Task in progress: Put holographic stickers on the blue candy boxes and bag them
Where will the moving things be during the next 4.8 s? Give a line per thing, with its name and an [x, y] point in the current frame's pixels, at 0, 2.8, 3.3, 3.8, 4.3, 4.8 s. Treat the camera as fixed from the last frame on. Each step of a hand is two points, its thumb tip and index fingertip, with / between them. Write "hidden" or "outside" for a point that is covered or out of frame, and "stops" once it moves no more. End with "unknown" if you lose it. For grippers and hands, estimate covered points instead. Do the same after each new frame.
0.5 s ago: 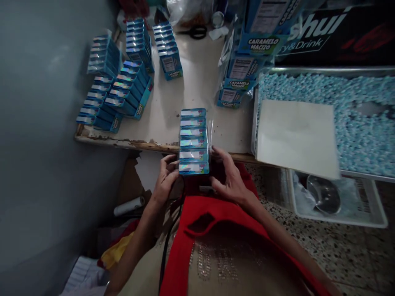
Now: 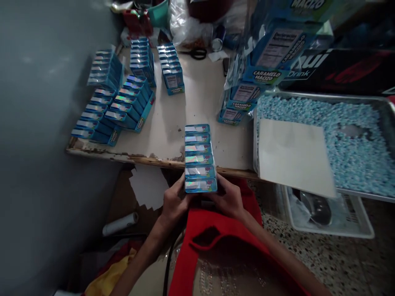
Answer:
blue candy box pack: [199, 159] [213, 90] stops
blue candy box pack: [171, 68] [186, 157] [194, 179] stops
clear plastic bag: [202, 155] [213, 86] stops
clear plastic bag: hidden [293, 151] [349, 159] [179, 116] [180, 121] [194, 127]
left hand: [195, 191]/[190, 173] [202, 189]/[169, 162] [197, 203]/[193, 179] [176, 184]/[175, 173] [174, 130]/[176, 134] [174, 139]/[177, 141]
right hand: [205, 191]/[207, 170] [303, 183]/[293, 180] [337, 156]/[357, 174] [179, 133]/[179, 133] [181, 138]/[184, 135] [207, 143]/[209, 147]

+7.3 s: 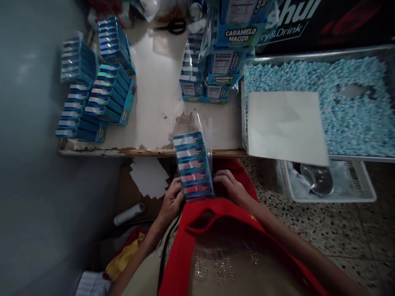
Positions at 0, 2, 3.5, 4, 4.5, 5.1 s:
blue candy box pack: [193, 167] [158, 74] [184, 19] stops
blue candy box pack: [111, 94] [111, 94] [105, 96] [112, 89] [182, 146] [185, 146]
clear plastic bag: [194, 155] [158, 66] [185, 16] stops
left hand: [185, 188]/[191, 188] [142, 95]/[150, 97] [120, 120]/[95, 123] [137, 112]/[95, 106] [199, 181]/[165, 155] [175, 161]/[177, 154]
right hand: [211, 194]/[211, 186] [220, 163]/[221, 138] [261, 151]/[264, 144] [283, 157]/[274, 148] [287, 153]/[284, 154] [292, 147]/[293, 149]

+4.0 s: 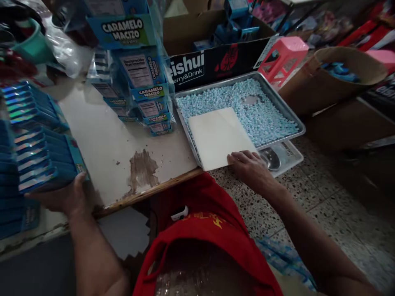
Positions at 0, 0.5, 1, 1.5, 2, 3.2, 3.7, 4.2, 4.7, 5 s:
blue candy box pack: [46, 160] [146, 193] [149, 194] [157, 215] [155, 212] [151, 212] [160, 209] stops
clear plastic bag: [221, 137] [222, 139] [219, 142] [114, 134] [125, 167] [127, 168] [133, 159] [130, 159] [134, 163] [134, 164]
left hand: [87, 173]/[23, 189] [175, 222]/[130, 210] [140, 216]/[144, 204] [156, 253]/[148, 214] [119, 179]/[115, 173] [110, 196]/[115, 200] [129, 205]/[126, 208] [123, 202]/[120, 204] [126, 200]/[130, 203] [134, 204]/[137, 207]
right hand: [234, 165]/[226, 160] [235, 161]/[235, 162] [236, 156]/[238, 156] [126, 171]/[134, 174] [133, 169]/[135, 172] [145, 176]/[149, 179] [160, 185]/[160, 186] [158, 182]/[160, 186] [153, 186]/[155, 189] [157, 187]/[159, 191]

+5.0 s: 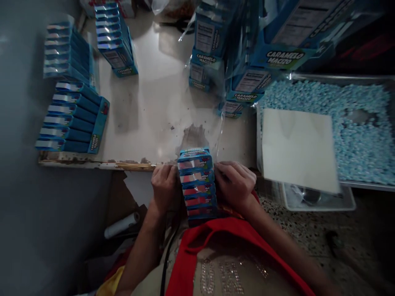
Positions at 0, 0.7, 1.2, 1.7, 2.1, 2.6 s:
blue candy box pack: [197, 186] [215, 191] [212, 192] [213, 193] [207, 194] [206, 164]
clear plastic bag: [197, 132] [227, 148] [230, 162] [227, 176] [218, 193] [209, 165]
left hand: [180, 170]/[180, 173] [193, 172]/[193, 177] [193, 175]/[193, 178] [196, 202]/[193, 206] [206, 224]/[193, 193] [207, 196]/[182, 168]
right hand: [215, 167]/[214, 171] [235, 175]/[233, 177] [231, 188]/[230, 191] [234, 212]/[240, 217] [226, 220]/[226, 195] [215, 194]/[218, 166]

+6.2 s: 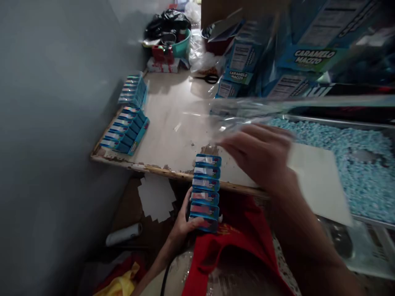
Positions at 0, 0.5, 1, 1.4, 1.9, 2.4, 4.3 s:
blue candy box pack: [206, 192] [207, 192] [207, 192] [207, 192] [205, 187] [207, 185] [211, 200]
clear plastic bag: [228, 119] [195, 137] [204, 137] [206, 143] [199, 136] [206, 134] [215, 188]
left hand: [202, 220]/[196, 189] [183, 158]/[182, 156] [190, 146]/[190, 150] [192, 151]/[195, 154] [188, 162]/[189, 165] [189, 166]/[191, 166] [208, 226]/[205, 225]
right hand: [227, 146]/[228, 148] [201, 150]/[204, 152] [205, 151]/[209, 153] [220, 158]/[220, 161] [221, 163]/[217, 163] [225, 171]/[217, 163] [241, 231]/[245, 240]

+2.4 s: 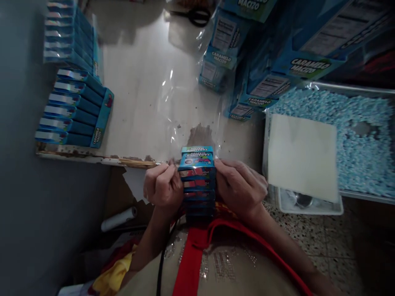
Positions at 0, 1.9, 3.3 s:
blue candy box pack: [198, 181] [202, 186] [202, 160]
clear plastic bag: [194, 119] [207, 179] [206, 158]
left hand: [175, 165]/[177, 168] [200, 217]/[198, 214] [192, 204]/[172, 173]
right hand: [222, 170]/[212, 162] [235, 221]/[238, 228] [211, 204]/[218, 174]

